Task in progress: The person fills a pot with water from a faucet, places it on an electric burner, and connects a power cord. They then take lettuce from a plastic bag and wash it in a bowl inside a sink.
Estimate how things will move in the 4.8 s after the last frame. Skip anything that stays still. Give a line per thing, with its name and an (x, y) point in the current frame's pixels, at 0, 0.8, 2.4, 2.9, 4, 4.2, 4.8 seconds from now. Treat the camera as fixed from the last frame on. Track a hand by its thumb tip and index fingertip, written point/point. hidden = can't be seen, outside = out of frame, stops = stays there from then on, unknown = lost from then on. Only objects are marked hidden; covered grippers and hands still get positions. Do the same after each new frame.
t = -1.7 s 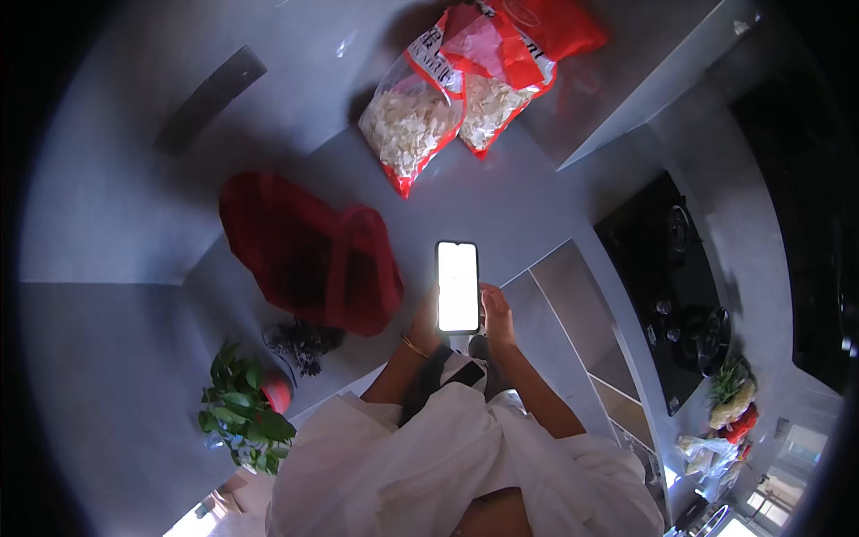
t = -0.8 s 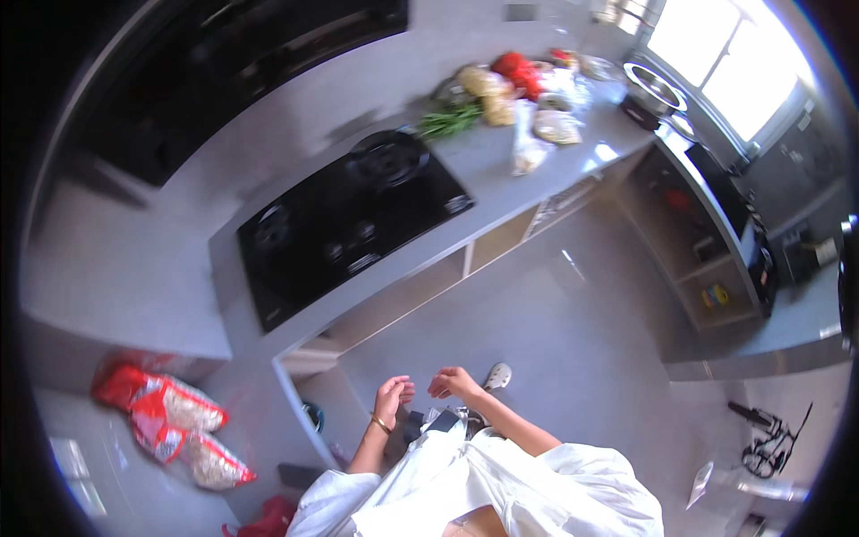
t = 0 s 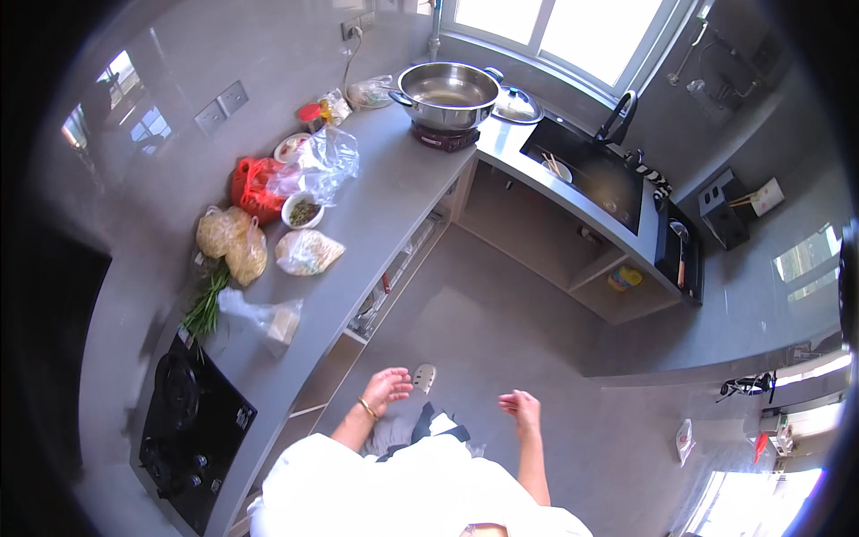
steel electric pot with black handles: (447, 97) (454, 83) (600, 140) (596, 149) (588, 125) (590, 122) (606, 121)
left hand: (401, 376)/(406, 371) (429, 108)/(421, 121) (570, 146)/(566, 150) (572, 146)/(562, 151) (567, 109)/(556, 101) (575, 102)/(560, 91) (618, 102)/(605, 86)
right hand: (516, 391)/(508, 396) (556, 145)/(551, 147) (609, 145)/(609, 138) (626, 168)/(625, 174) (608, 169)/(608, 169) (601, 172)/(600, 171) (594, 177)/(588, 180)

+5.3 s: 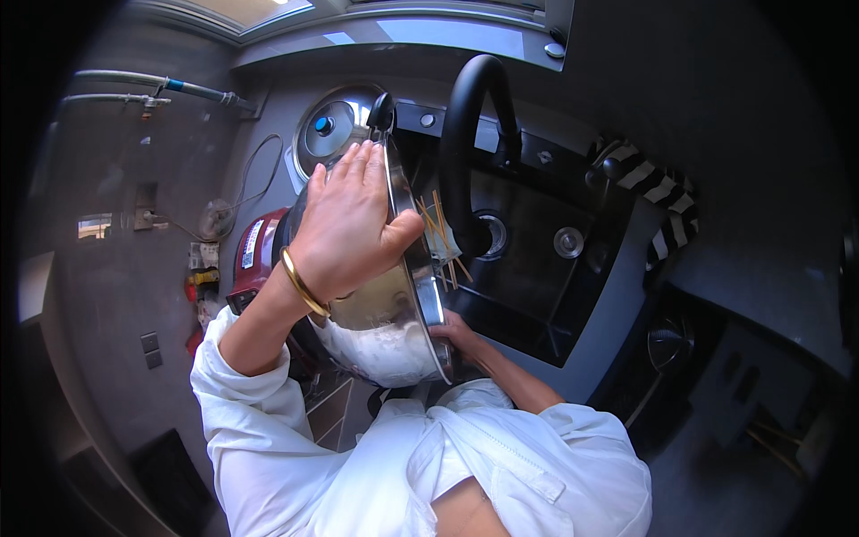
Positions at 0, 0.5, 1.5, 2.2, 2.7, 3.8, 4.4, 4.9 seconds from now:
steel electric pot with black handles: (378, 279) (394, 279) (430, 307) (438, 298) (436, 305) (452, 292) (441, 299) (438, 302)
left hand: (401, 214)/(370, 146) (321, 277)/(319, 213) (357, 344)/(346, 299) (362, 337)/(352, 295) (364, 346)/(367, 305) (384, 333)/(370, 288) (369, 344)/(367, 300) (367, 345)/(366, 302)
right hand: (427, 331)/(423, 319) (469, 330)/(477, 318) (550, 203)/(555, 188) (527, 185)/(525, 166) (534, 229)/(536, 221) (545, 223)/(544, 209) (541, 225)/(543, 218) (536, 227)/(540, 219)

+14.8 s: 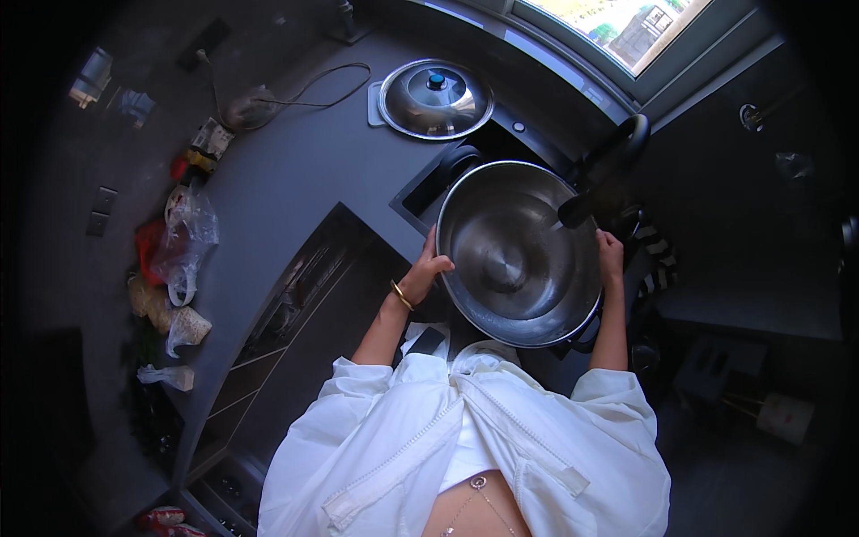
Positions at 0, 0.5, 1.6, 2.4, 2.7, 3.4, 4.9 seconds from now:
right hand: (599, 229)/(593, 234) (599, 230)/(593, 233) (598, 231)/(594, 231) (599, 230)/(593, 233) (599, 229)/(593, 232) (598, 230)/(594, 231) (585, 200)/(589, 193)

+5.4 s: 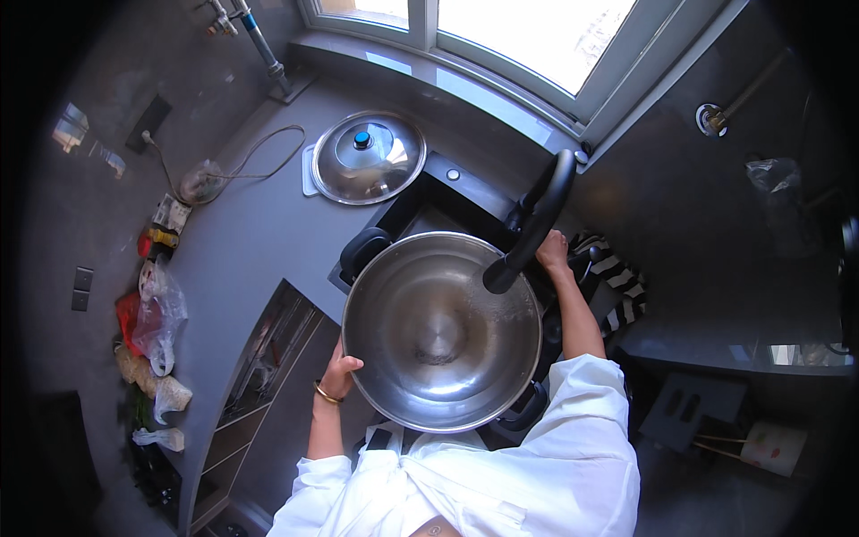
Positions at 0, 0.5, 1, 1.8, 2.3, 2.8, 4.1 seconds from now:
steel electric pot with black handles: (442, 332) (445, 327) (429, 322) (291, 296) (213, 276) (209, 272) (221, 310)
white power cord: (275, 132) (275, 132) (275, 132) (275, 132) (275, 132) (270, 158) (295, 174)
left hand: (358, 364)/(364, 325) (364, 356)/(368, 314) (354, 349)/(352, 307) (228, 324)/(229, 281) (187, 323)/(188, 306) (175, 322)/(177, 312) (170, 351)/(177, 343)
right hand: (531, 234)/(537, 232) (526, 282)/(524, 286) (516, 273)/(507, 271) (387, 248)/(378, 244) (249, 206)/(252, 202) (222, 184)/(225, 188) (251, 236)/(244, 227)

